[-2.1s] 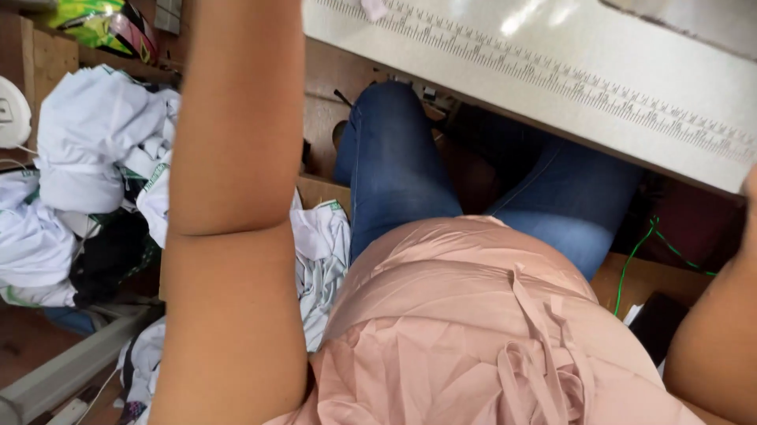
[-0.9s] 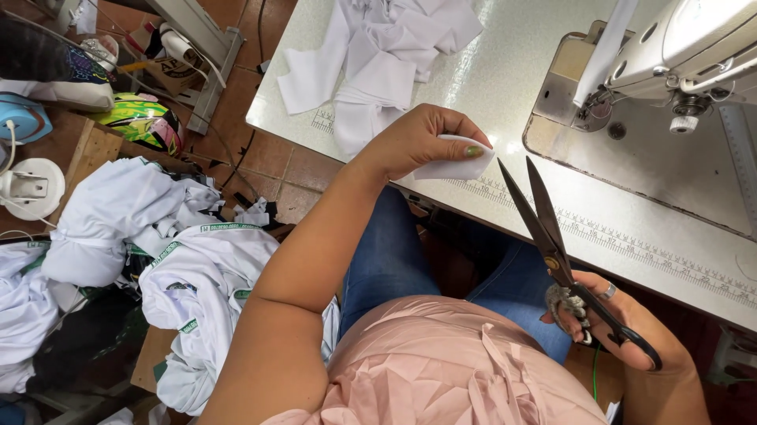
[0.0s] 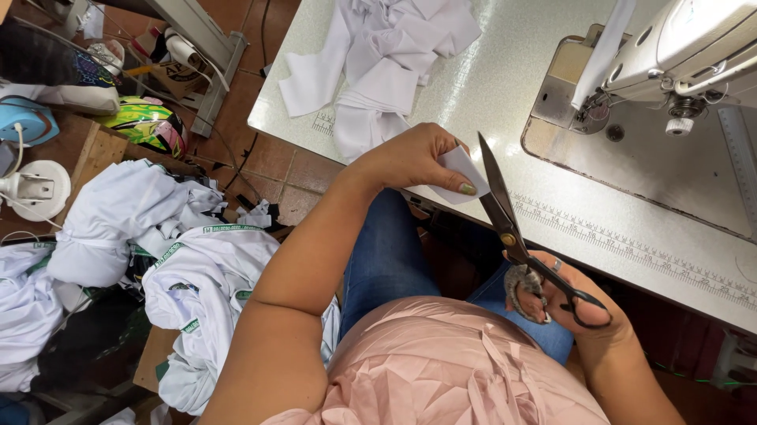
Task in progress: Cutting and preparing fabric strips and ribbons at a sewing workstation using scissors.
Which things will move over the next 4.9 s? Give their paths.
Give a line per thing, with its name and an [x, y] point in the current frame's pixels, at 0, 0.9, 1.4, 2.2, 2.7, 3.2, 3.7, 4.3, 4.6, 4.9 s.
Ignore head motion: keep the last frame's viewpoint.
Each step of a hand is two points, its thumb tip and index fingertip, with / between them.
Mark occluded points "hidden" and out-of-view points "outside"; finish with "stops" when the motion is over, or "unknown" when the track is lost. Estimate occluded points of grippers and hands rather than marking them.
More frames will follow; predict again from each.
black tailor scissors: [511, 240] [718, 197] [715, 180] [711, 181] [714, 184] stops
long white fabric strip: [461, 175] [407, 147] [492, 161] [496, 134] [491, 266] [492, 294] [532, 233] [550, 212] [536, 215] [537, 211]
left hand: [472, 195]/[470, 186] [417, 129]/[419, 111] [551, 257]/[566, 267] [506, 142]/[516, 126] [501, 229]/[508, 222] [516, 264]/[514, 248] [534, 197]/[535, 196] [549, 141]/[556, 143] [564, 159]/[567, 152] [562, 150]/[568, 141]
right hand: [596, 313]/[504, 252] [702, 262]/[726, 236] [694, 243]/[705, 228] [689, 245]/[700, 229] [681, 249]/[696, 229] [517, 262]/[512, 255] [544, 243]/[538, 243] [553, 267]/[555, 268] [507, 266]/[511, 266] [504, 268]/[505, 265]

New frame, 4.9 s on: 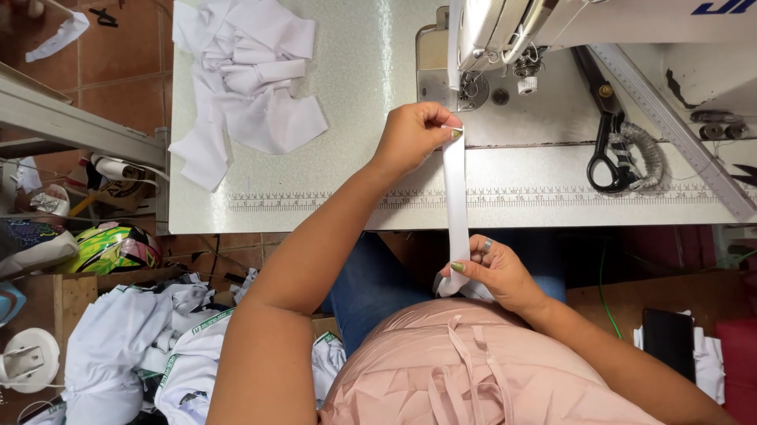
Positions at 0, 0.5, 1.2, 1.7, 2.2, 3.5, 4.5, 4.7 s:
left hand: [455, 136]/[456, 126] [467, 133]/[461, 137] [469, 164]/[462, 112] [468, 157]/[464, 103] [465, 170]/[459, 118] [467, 177]/[459, 118] stops

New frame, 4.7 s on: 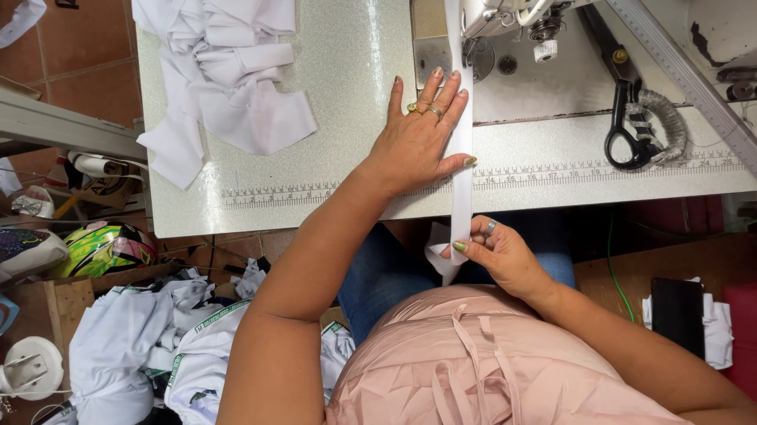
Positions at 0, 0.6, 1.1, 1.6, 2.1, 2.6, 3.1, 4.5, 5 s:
long white fabric strip: [461, 183] [467, 147] [464, 147] [467, 143] [465, 136] [468, 157] [463, 165] [460, 181] [459, 184]
pile of white fabric strips: [220, 68] [220, 68] [220, 68] [220, 68] [214, 52] [226, 44] [226, 65] [218, 50] [218, 50]
left hand: [477, 161]/[463, 92] [473, 147]/[466, 84] [469, 150]/[464, 85] [471, 154]/[466, 91] [235, 107]/[212, 81] [243, 30]/outside [213, 99]/[158, 80] [471, 150]/[464, 88] [471, 155]/[463, 91]
right hand: [457, 245]/[455, 243] outside outside [642, 238]/[613, 234] [452, 235]/[444, 227] [477, 256]/[478, 251] [467, 252]/[459, 240] [456, 259]/[450, 257] [456, 257]/[448, 251]

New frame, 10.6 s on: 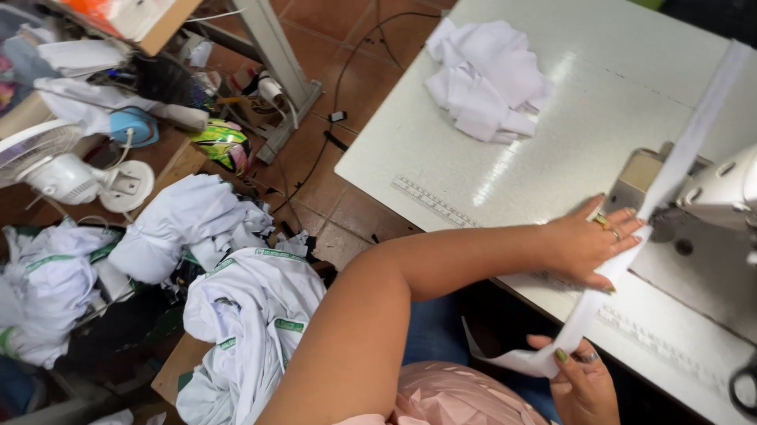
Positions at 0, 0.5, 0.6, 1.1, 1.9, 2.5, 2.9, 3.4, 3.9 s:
long white fabric strip: [609, 272] [620, 271] [622, 279] [595, 306] stops

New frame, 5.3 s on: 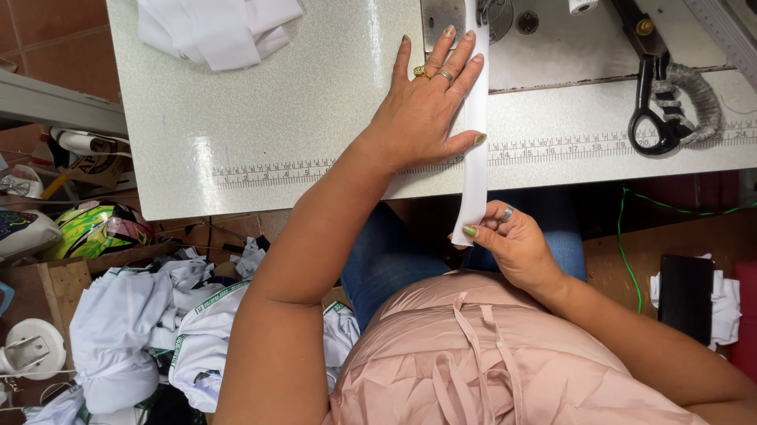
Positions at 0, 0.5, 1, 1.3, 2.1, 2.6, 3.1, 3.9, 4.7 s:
long white fabric strip: [475, 153] [473, 115] [466, 86] [474, 60] [482, 30] outside outside outside outside
pile of white fabric strips: [215, 26] [215, 26] [215, 26] [215, 26] [215, 26] [215, 26] [215, 26] [205, 20] [211, 64]
left hand: [482, 138]/[480, 56] [480, 133]/[480, 57] [477, 113]/[478, 60] [468, 141]/[461, 132] [452, 131]/[470, 99] [445, 58]/[465, 43] [446, 16]/outside [258, 36]/[237, 38] [345, 130]/[327, 102]
right hand: [468, 231]/[470, 219] [477, 195]/[479, 170] [479, 137]/[481, 132] [484, 120]/[482, 112] [499, 128]/[482, 111] [507, 64]/[480, 46] [647, 70]/[643, 41] outside [428, 168]/[417, 137]

